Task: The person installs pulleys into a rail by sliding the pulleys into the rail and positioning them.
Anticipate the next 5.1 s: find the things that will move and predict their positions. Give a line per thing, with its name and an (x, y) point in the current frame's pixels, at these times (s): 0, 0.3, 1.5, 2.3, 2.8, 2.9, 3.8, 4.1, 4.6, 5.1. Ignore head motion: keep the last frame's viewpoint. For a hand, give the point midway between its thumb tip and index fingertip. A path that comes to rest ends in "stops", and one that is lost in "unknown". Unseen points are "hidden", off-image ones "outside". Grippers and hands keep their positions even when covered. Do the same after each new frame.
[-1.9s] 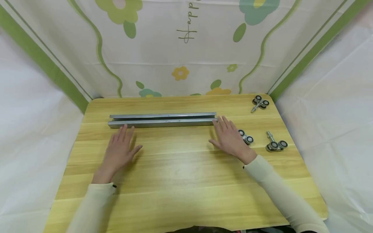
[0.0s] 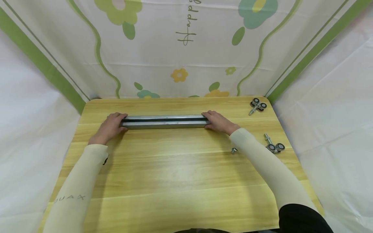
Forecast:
long silver metal rail: (162, 122) (162, 122) (173, 134) (172, 138) stops
four-wheel metal pulley with bolt: (235, 150) (235, 150) (235, 150) (235, 150) (235, 150) (235, 150) (240, 137) stops
left hand: (125, 122) (125, 122) (130, 135) (129, 140) stops
right hand: (204, 121) (204, 121) (212, 133) (217, 136) (232, 135) (235, 136) (235, 153) (234, 152) (235, 151) (237, 146)

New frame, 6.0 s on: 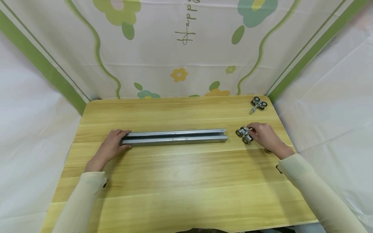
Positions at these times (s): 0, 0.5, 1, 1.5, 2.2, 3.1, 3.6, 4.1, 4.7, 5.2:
four-wheel metal pulley with bolt: (245, 135) (245, 135) (244, 134) (243, 136) (238, 136) (233, 136) (228, 135) (223, 134) stops
right hand: (248, 130) (248, 130) (248, 130) (247, 131) (241, 132) (234, 132) (229, 133) (224, 133) stops

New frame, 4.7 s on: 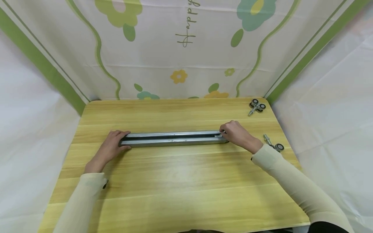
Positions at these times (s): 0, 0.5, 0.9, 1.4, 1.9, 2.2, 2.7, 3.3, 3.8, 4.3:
four-wheel metal pulley with bolt: (220, 135) (220, 136) (219, 135) (208, 136) (198, 136) (193, 136) (182, 137) (176, 137) (180, 136) (180, 136)
left hand: (128, 141) (128, 140) (128, 140) (128, 141) (128, 141) (128, 141) (128, 141) (129, 140) (131, 139) (154, 131)
right hand: (221, 133) (221, 134) (220, 134) (208, 135) (199, 136) (193, 136) (183, 135) (178, 135) (189, 136) (206, 139)

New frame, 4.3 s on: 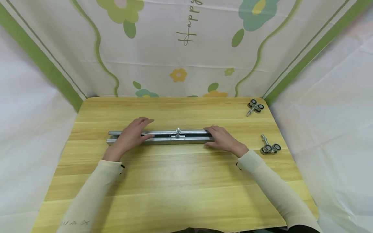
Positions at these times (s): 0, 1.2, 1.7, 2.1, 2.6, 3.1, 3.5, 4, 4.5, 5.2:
four-wheel metal pulley with bolt: (178, 135) (179, 135) (179, 135) (173, 135) (166, 135) (155, 135) (146, 135) (136, 135) (126, 135) (118, 135)
left hand: (152, 129) (182, 134) (180, 135) (174, 135) (166, 135) (155, 136) (147, 136) (135, 136) (125, 136) (117, 135)

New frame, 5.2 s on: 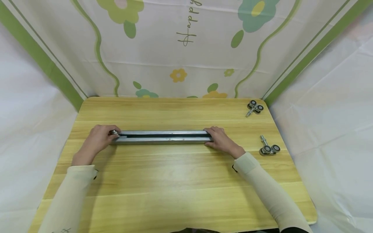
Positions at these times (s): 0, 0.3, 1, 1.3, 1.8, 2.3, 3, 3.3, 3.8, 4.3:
right hand: (204, 137) (204, 138) (204, 138) (204, 137) (208, 137) (226, 135) (250, 135) (259, 135) (264, 136) (265, 138)

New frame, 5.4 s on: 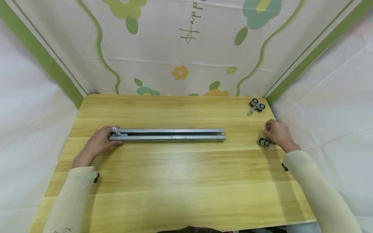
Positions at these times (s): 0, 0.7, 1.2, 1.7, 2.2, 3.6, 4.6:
four-wheel metal pulley with bolt: (267, 139) (264, 137) (262, 137) (262, 138) (261, 137) (239, 137) (229, 136)
right hand: (268, 129) (270, 132) (267, 135) (266, 136) (266, 135) (242, 135) (231, 134)

